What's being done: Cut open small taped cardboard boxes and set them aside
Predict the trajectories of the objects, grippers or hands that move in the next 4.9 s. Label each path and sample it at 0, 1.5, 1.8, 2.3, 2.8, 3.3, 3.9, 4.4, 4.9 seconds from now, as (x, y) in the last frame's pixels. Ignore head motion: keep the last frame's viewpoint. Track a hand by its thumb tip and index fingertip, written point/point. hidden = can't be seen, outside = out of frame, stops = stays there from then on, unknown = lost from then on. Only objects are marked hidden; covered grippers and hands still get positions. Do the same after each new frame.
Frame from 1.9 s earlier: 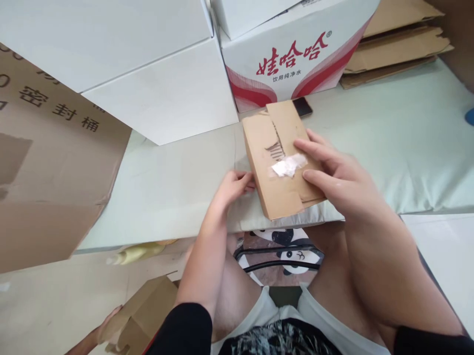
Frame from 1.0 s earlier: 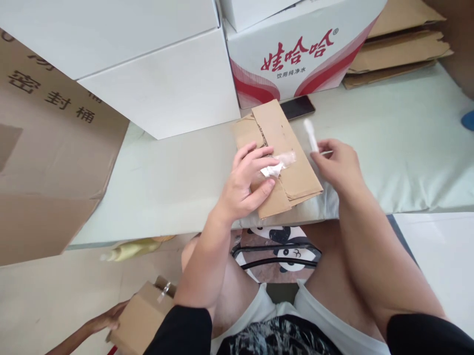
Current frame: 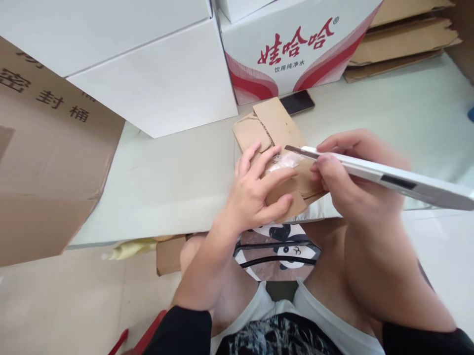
small taped cardboard box with torn patch: (277, 156) (274, 155) (274, 155) (276, 156) (273, 160) (270, 163) (290, 143) (261, 176) (253, 164)
white utility knife: (385, 177) (350, 198) (348, 203) (369, 209) (353, 131) hidden hidden hidden hidden
left hand: (290, 196)/(295, 174) (277, 185)/(278, 175) (276, 183)/(277, 175) (276, 187)/(277, 176) (257, 185)/(272, 166) (253, 179)/(258, 171) (258, 177)/(257, 157) (225, 166)/(214, 151) (208, 173)/(197, 142)
right hand: (318, 156)/(313, 156) (304, 174)/(306, 183) (305, 180)/(313, 193) (317, 185)/(322, 199) (330, 148)/(336, 130) (287, 204)/(282, 151) (326, 141)/(317, 147) (300, 181)/(284, 175) (297, 157)/(299, 136)

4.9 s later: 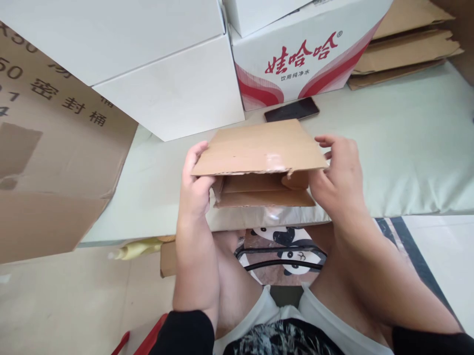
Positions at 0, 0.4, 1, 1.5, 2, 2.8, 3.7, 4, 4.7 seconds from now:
small taped cardboard box with torn patch: (261, 166) (280, 155) (263, 149) (273, 185) (268, 196) (251, 192) (329, 175) (349, 140) (412, 32)
left hand: (218, 173)/(209, 145) (226, 186)/(234, 158) (187, 147)/(206, 143) (202, 173)/(223, 167) (213, 183)/(232, 167) (196, 170)/(227, 160) (224, 165)/(213, 135) (224, 161)/(221, 142) (234, 151)/(236, 147)
right hand: (304, 160)/(306, 139) (296, 165)/(314, 134) (314, 162)/(311, 142) (449, 168)/(357, 162) (325, 155)/(309, 137) (302, 173)/(324, 128) (371, 231)/(360, 221) unknown

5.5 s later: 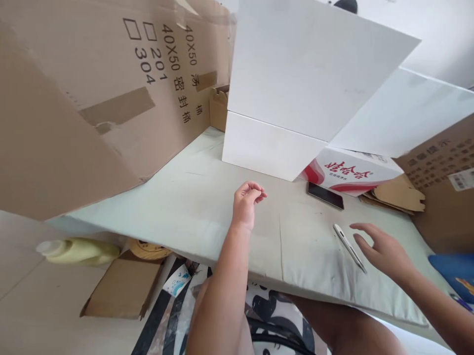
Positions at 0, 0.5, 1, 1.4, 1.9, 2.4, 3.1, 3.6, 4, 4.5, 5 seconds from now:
small taped brown cardboard box: (219, 108) (219, 108) (211, 108) (201, 114) (229, 171) (293, 199) (374, 232) (384, 230) (374, 226) (374, 238) (356, 231)
left hand: (260, 191)/(258, 192) (211, 175)/(214, 179) (195, 174)/(200, 178) (188, 175)/(191, 180) (153, 186)/(155, 192) (242, 168)/(247, 164) (328, 209)/(321, 200) (342, 208)/(330, 188) (332, 204)/(328, 188) (335, 207)/(326, 190) (327, 215)/(313, 191)
right hand: (352, 233)/(348, 229) (203, 149)/(196, 139) (189, 112)/(198, 117) (195, 122)/(195, 122) (266, 186)/(255, 186) unknown

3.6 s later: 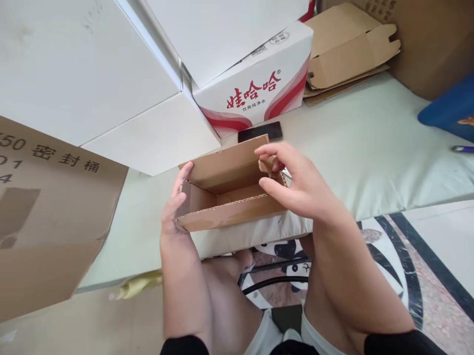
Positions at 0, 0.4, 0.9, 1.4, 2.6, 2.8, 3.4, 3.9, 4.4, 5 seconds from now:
small taped brown cardboard box: (230, 189) (222, 190) (223, 206) (232, 195) (230, 189) (219, 181) (205, 169) (233, 159) (226, 180) (216, 201)
left hand: (185, 191)/(191, 163) (178, 191)/(186, 167) (183, 193)/(191, 168) (205, 193)/(181, 177) (198, 198)/(201, 192) (182, 193)/(184, 190) (173, 187)/(175, 185) (211, 183)/(232, 188) (201, 184)/(202, 179) (213, 203)/(212, 190)
right hand: (265, 180)/(255, 157) (263, 193)/(263, 188) (270, 228)/(285, 244) unknown

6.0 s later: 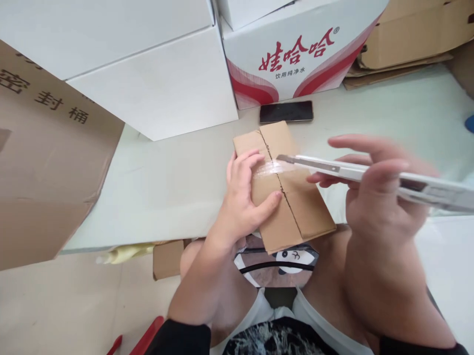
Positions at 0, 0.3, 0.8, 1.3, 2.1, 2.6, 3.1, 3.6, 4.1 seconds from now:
white utility knife: (381, 178) (353, 211) (314, 208) (322, 214) (334, 218) (379, 210) (331, 159) (303, 167) (343, 177)
small taped brown cardboard box: (283, 187) (279, 186) (273, 185) (273, 186) (273, 187) (276, 186) (276, 186) (262, 184) (251, 166)
left hand: (283, 194)/(270, 160) (282, 193)/(269, 160) (279, 193)/(267, 162) (280, 194)/(267, 161) (280, 194)/(266, 160) (274, 194)/(274, 164) (265, 191)/(266, 165) (233, 185)/(222, 164) (209, 171)/(199, 153)
right hand: (369, 160)/(312, 156) (292, 176)/(296, 176) (278, 182)/(276, 174) (287, 190)/(279, 186) (293, 191)/(285, 188) (305, 198)/(299, 207) (323, 164)/(328, 147) (306, 172)/(309, 151) (294, 163)/(287, 158)

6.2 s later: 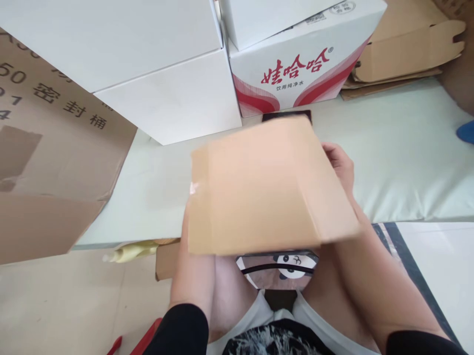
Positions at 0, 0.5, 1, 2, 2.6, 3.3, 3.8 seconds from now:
small taped brown cardboard box: (267, 187) (251, 170) (257, 157) (253, 155) (248, 160) (248, 162) (249, 134)
right hand: (307, 156)/(309, 152) (290, 186)/(287, 168) (304, 157)/(323, 160) (320, 150)/(329, 149) (280, 175)/(276, 163) (290, 169)/(294, 154) (298, 164)/(289, 153)

